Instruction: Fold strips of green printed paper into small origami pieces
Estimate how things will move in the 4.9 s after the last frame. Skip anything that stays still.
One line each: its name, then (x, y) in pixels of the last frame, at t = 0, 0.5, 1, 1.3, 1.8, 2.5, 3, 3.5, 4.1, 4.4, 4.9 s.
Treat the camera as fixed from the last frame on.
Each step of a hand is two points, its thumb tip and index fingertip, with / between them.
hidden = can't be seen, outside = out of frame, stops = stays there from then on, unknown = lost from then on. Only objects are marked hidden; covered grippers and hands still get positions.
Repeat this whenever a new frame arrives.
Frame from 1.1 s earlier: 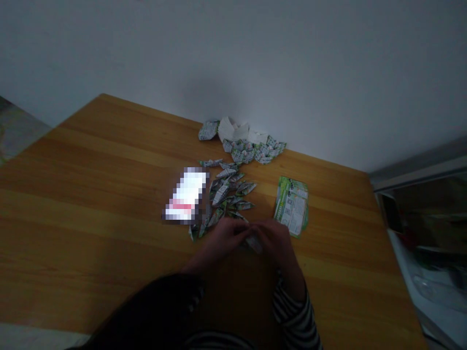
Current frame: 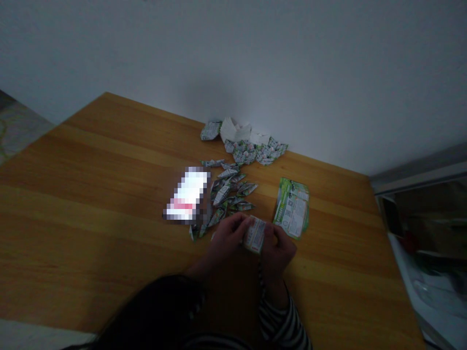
green and white printed paper piece: (255, 235) (261, 229) (244, 226) (242, 241) (238, 252) (244, 237) (246, 237) (248, 239) (246, 234) (247, 228) (248, 225)
left hand: (253, 221)/(251, 230) (252, 225)/(254, 231) (242, 215)/(242, 223) (248, 230)/(244, 240) (249, 242)/(243, 252) (248, 227)/(243, 233) (248, 228)/(244, 233) (249, 232)/(251, 227) (243, 224)/(250, 218) (238, 220)/(245, 208) (239, 219)/(243, 205)
right hand: (268, 227)/(261, 229) (277, 226)/(268, 231) (258, 229)/(251, 224) (252, 249)/(251, 223) (245, 254)/(250, 254) (251, 232)/(249, 232) (254, 227)/(254, 238) (253, 229)/(254, 239) (249, 226)/(249, 235) (244, 228)/(246, 231) (241, 229)/(250, 223)

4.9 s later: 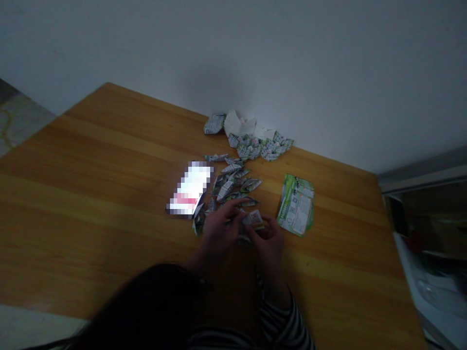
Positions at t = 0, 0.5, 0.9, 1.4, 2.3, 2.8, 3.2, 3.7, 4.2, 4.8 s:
green and white printed paper piece: (252, 221) (256, 218) (254, 216) (261, 213) (263, 217) (265, 219) (262, 221) (258, 223) (264, 215) (267, 215)
left hand: (243, 215)/(247, 201) (243, 209)/(249, 200) (251, 215)/(255, 208) (254, 219)/(255, 219) (255, 215)/(255, 212) (257, 218)/(256, 215) (253, 216)/(248, 222) (247, 215)/(245, 225) (254, 222)/(262, 214) (257, 222)/(261, 211)
right hand: (245, 225)/(254, 219) (263, 228)/(261, 220) (261, 222)/(255, 220) (260, 222)/(263, 226) (263, 221)/(265, 231) (264, 222)/(268, 232) (259, 224)/(270, 220) (259, 220)/(256, 226) (264, 218)/(259, 225) (266, 221)/(263, 225)

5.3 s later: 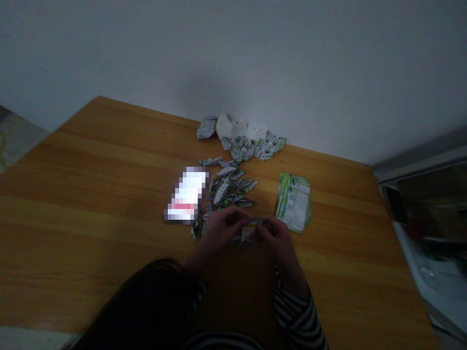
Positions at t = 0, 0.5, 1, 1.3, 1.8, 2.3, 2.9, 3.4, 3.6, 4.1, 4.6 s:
green and white printed paper piece: (251, 229) (254, 230) (248, 230) (245, 229) (245, 230) (246, 217) (253, 215) (248, 216) (250, 218) (254, 223) (257, 223)
left hand: (250, 222)/(248, 219) (251, 227)/(253, 222) (251, 222)/(249, 230) (248, 223)/(245, 230) (249, 224)/(247, 231) (250, 218)/(251, 205) (250, 218)/(255, 203) (249, 221)/(254, 205) (246, 226)/(255, 207) (246, 217)/(252, 206) (254, 235)/(259, 208)
right hand: (256, 225)/(256, 228) (261, 225)/(263, 226) (258, 229)/(254, 232) (254, 231)/(248, 232) (253, 228)/(251, 223) (254, 221)/(251, 212) (251, 223)/(253, 208) (251, 223)/(250, 210) (249, 224)/(252, 215) (263, 219)/(259, 209) (261, 236)/(259, 210)

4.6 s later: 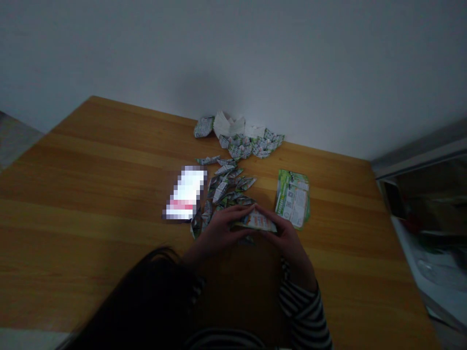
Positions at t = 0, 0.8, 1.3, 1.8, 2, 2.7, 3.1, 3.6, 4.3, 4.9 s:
green and white printed paper piece: (256, 221) (250, 220) (250, 219) (249, 212) (250, 212) (248, 212) (250, 210) (253, 212) (253, 220) (258, 220)
left hand: (253, 232)/(257, 206) (247, 218)/(250, 214) (251, 223)/(252, 212) (241, 212)/(246, 211) (246, 218)/(247, 213) (245, 219)/(246, 215) (245, 216)/(246, 208) (242, 216)/(249, 208) (245, 222)/(252, 218) (250, 226)/(256, 219)
right hand: (260, 233)/(258, 208) (259, 218)/(255, 211) (259, 216)/(256, 215) (257, 222)/(254, 213) (257, 224)/(254, 211) (255, 227)/(252, 211) (256, 221)/(254, 210) (260, 222)/(258, 210) (261, 217)/(256, 218) (256, 219)/(258, 218)

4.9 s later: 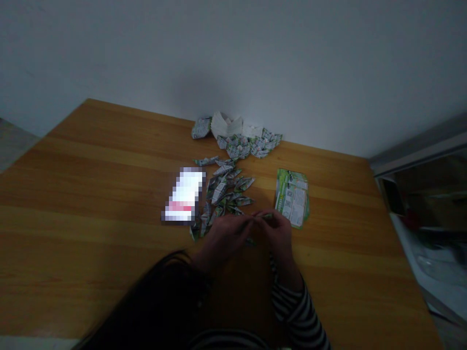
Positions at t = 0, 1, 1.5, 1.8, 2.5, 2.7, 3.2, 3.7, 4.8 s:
green and white printed paper piece: (257, 220) (241, 219) (247, 216) (246, 220) (247, 213) (245, 212) (250, 216) (254, 213) (245, 214)
left hand: (249, 226)/(255, 219) (246, 227)/(253, 214) (245, 222)/(250, 201) (244, 211)/(248, 208) (249, 215)/(250, 207) (246, 212)/(250, 211) (247, 217)/(252, 213) (249, 226)/(255, 208) (242, 208)/(244, 217)
right hand: (255, 219)/(257, 218) (244, 225)/(244, 202) (257, 223)/(251, 217) (256, 224)/(248, 221) (257, 214)/(255, 215) (251, 218)/(252, 213) (250, 220)/(252, 219) (259, 215)/(254, 213) (246, 222)/(249, 209)

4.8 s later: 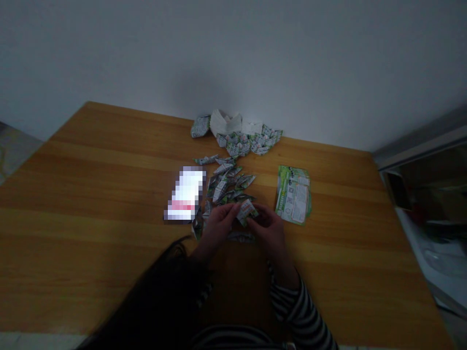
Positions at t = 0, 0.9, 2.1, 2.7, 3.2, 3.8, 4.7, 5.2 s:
green and white printed paper piece: (247, 212) (254, 220) (253, 213) (260, 214) (249, 217) (253, 215) stops
left hand: (243, 205)/(246, 214) (246, 225)/(251, 228) (247, 219)/(252, 201) (254, 223)/(266, 214) (245, 214)/(246, 214) (245, 215)/(250, 212) (247, 221)/(250, 215) (249, 226)/(254, 221)
right hand: (247, 219)/(251, 206) (247, 229)/(250, 201) (253, 214)/(256, 204) (255, 213)/(259, 206) (253, 215)/(252, 210) (259, 215)/(254, 210) (260, 222)/(255, 215) (260, 226)/(258, 221)

